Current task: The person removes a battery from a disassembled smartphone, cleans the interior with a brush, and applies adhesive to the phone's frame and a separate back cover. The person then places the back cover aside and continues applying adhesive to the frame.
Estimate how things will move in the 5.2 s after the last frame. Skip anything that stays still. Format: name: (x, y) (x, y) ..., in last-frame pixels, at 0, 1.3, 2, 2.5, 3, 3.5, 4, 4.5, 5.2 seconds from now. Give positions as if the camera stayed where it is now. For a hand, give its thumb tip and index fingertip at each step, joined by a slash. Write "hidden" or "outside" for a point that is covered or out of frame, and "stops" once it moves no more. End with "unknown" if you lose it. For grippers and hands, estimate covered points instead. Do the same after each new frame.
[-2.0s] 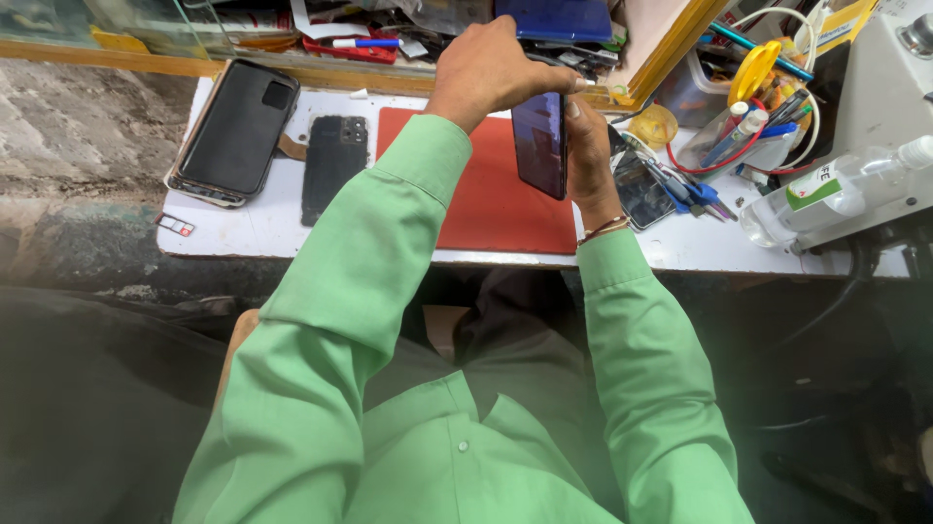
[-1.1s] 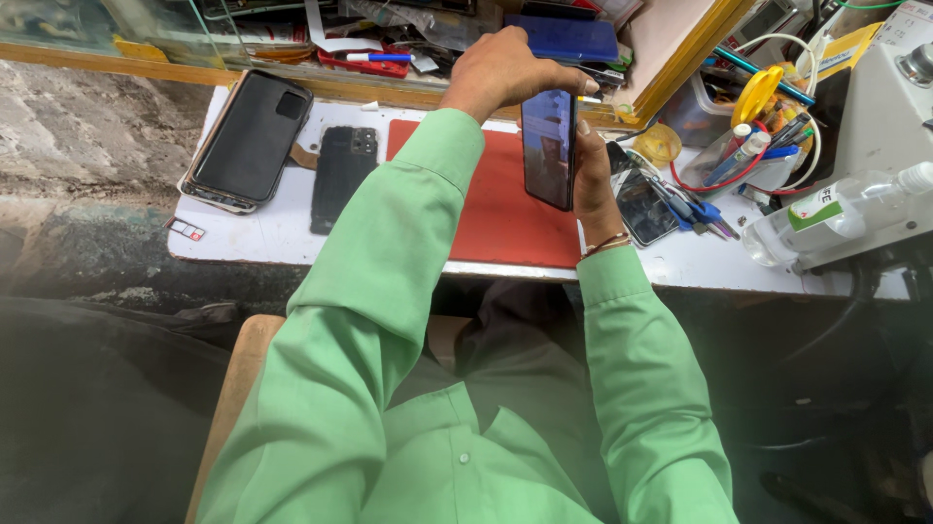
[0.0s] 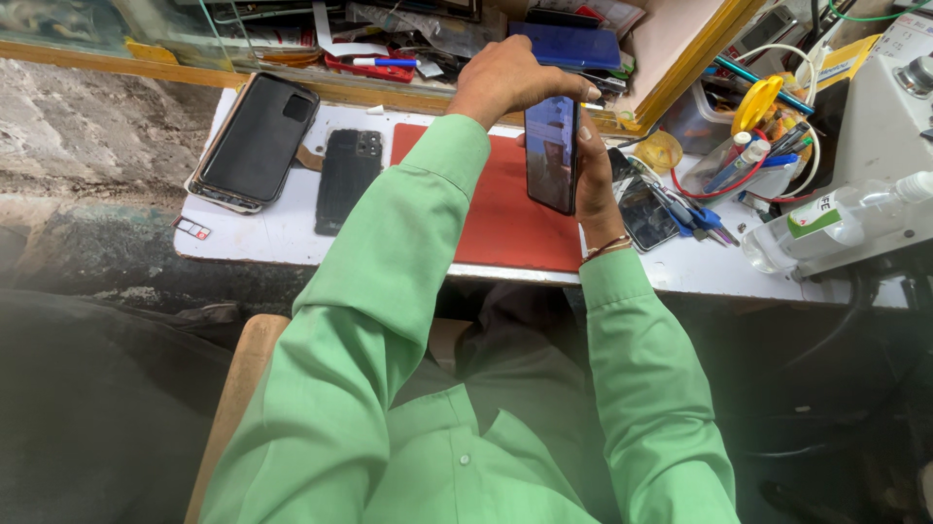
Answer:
smartphone with exposed internals: (551, 151) (552, 155) (549, 154) (545, 157) (480, 220) stops
white adhesive tube: hidden hidden hidden (589, 186) (585, 178) (578, 171) (500, 252) (483, 290) (477, 203)
left hand: (587, 97)/(526, 72) (590, 99)/(527, 69) (579, 100)/(528, 83) (566, 106)/(521, 88) (434, 258)/(420, 184) (440, 254)/(424, 176) (489, 280)/(479, 238) (470, 295)/(491, 269) (431, 393)/(425, 400)
right hand: (583, 127)/(548, 100) (584, 118)/(561, 86) (579, 117)/(557, 85) (650, 134)/(624, 88) (589, 198)/(601, 165) (588, 192)/(595, 174) (506, 275)/(508, 247) (527, 304)/(517, 266) (488, 215)/(489, 193)

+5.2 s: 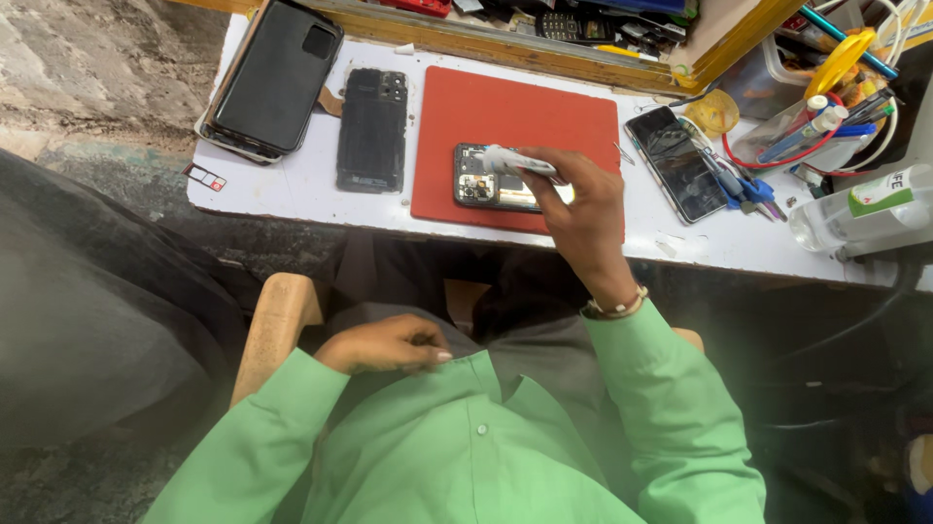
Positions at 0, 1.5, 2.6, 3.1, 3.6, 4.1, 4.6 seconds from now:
white adhesive tube: (518, 162) (500, 148) (497, 169) (500, 184) (499, 188) (501, 194) (516, 199)
left hand: (448, 357)/(441, 362) (442, 345)/(421, 352) stops
right hand: (524, 175)/(528, 150) (508, 152)/(514, 135) (507, 171)/(508, 156) (509, 185)/(511, 168) (507, 188)/(510, 171) (511, 195)/(511, 179) (527, 202)/(528, 183)

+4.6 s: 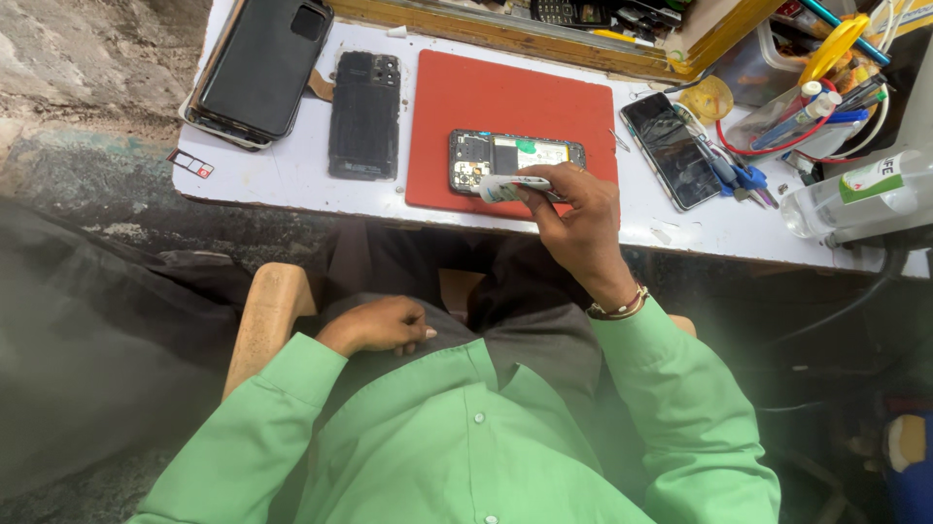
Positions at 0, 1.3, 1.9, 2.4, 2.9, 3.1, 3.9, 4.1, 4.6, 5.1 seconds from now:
white adhesive tube: (512, 186) (563, 193) (580, 196) (600, 200) (617, 203) (613, 204) (620, 205) (623, 201) (618, 177) (608, 146)
right hand: (522, 189)/(524, 171) (568, 196)/(575, 179) (587, 199)/(595, 183) (605, 202)/(614, 185) (623, 205)/(631, 188) (618, 206)/(627, 189) (626, 207)/(635, 191) (629, 203)/(638, 188) (625, 177)/(634, 164) (612, 143)/(621, 132)

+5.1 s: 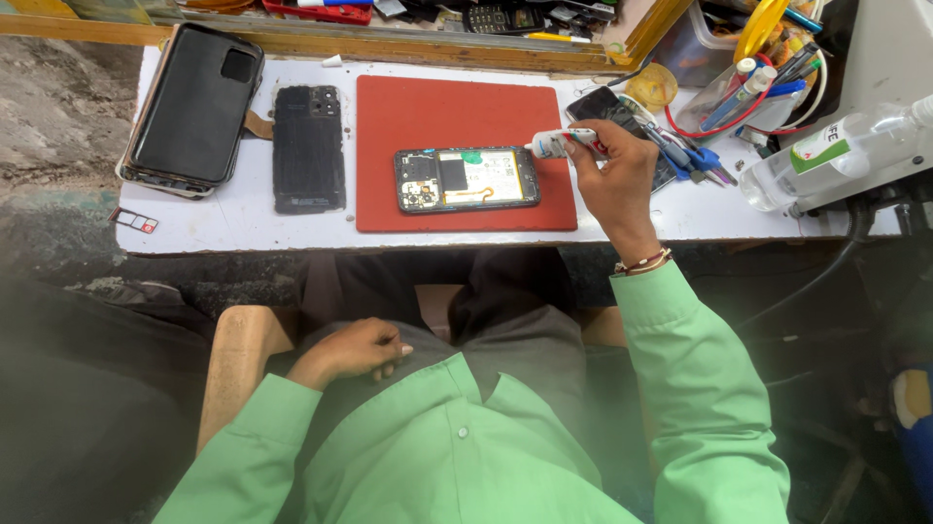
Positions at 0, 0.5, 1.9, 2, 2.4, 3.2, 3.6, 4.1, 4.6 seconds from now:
white adhesive tube: (563, 141) (571, 138) (461, 136) (467, 137) (494, 138) (540, 138) (558, 138) (575, 169) (559, 231)
right hand: (566, 138)/(573, 127) (575, 136)/(581, 123) (464, 135)/(470, 122) (470, 134)/(476, 121) (498, 137)/(506, 122) (542, 135)/(549, 122) (561, 133)/(565, 123) (580, 166)/(588, 153) (591, 237)/(572, 212)

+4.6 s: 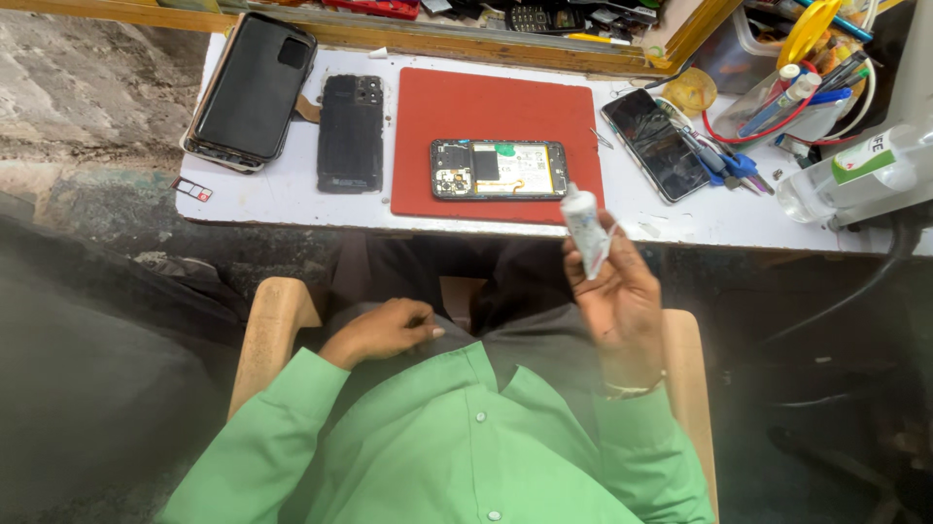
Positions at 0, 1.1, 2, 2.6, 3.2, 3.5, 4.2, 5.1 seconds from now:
smartphone with exposed internals: (499, 169) (477, 133) (472, 114) (466, 100) stops
black phone back cover: (350, 134) (362, 143) (513, 186) stops
white adhesive tube: (586, 230) (518, 129) (626, 210) (615, 217) (521, 160) (532, 147) (503, 144) (514, 144)
left hand: (444, 329)/(423, 338) (341, 164)/(316, 146) (551, 238)/(543, 212) (409, 137)/(407, 101) (477, 217)/(474, 190) (486, 218)/(463, 166) (473, 210)/(453, 174) (473, 212)/(454, 182)
right hand: (618, 237)/(600, 212) (541, 141)/(535, 120) (647, 223)/(652, 202) (633, 229)/(639, 207) (523, 169)/(534, 150) (532, 150)/(543, 131) (503, 145)/(509, 127) (515, 144)/(521, 127)

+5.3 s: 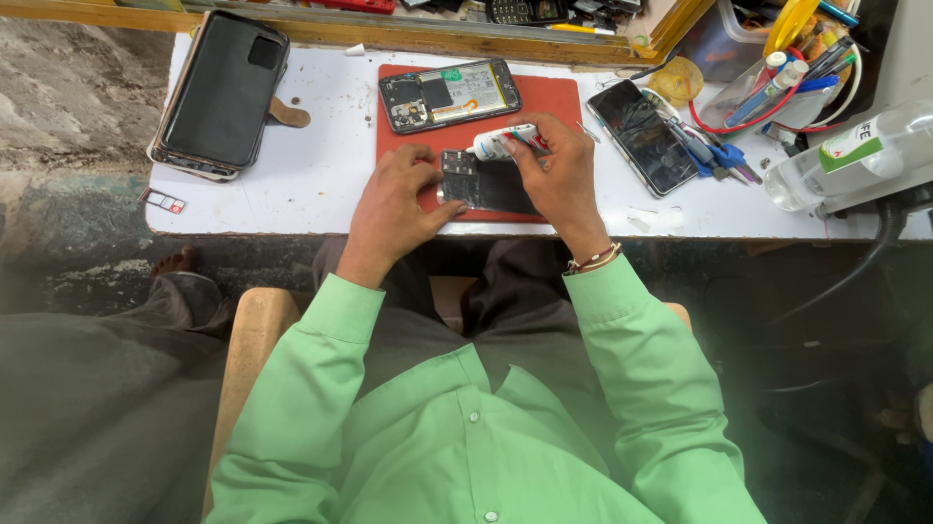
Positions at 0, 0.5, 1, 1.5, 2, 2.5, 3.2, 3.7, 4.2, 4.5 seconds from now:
white adhesive tube: (506, 141) (522, 145) (541, 149) (562, 152) (586, 157) (610, 160) (609, 165) (610, 176) (614, 190) (612, 205)
right hand: (507, 139)/(513, 122) (524, 142)/(530, 125) (544, 147)/(552, 129) (566, 151)/(572, 135) (586, 154)/(596, 139) (611, 158)/(621, 145) (611, 162)/(622, 148) (612, 173)/(622, 159) (616, 188)/(626, 173) (617, 202)/(625, 187)

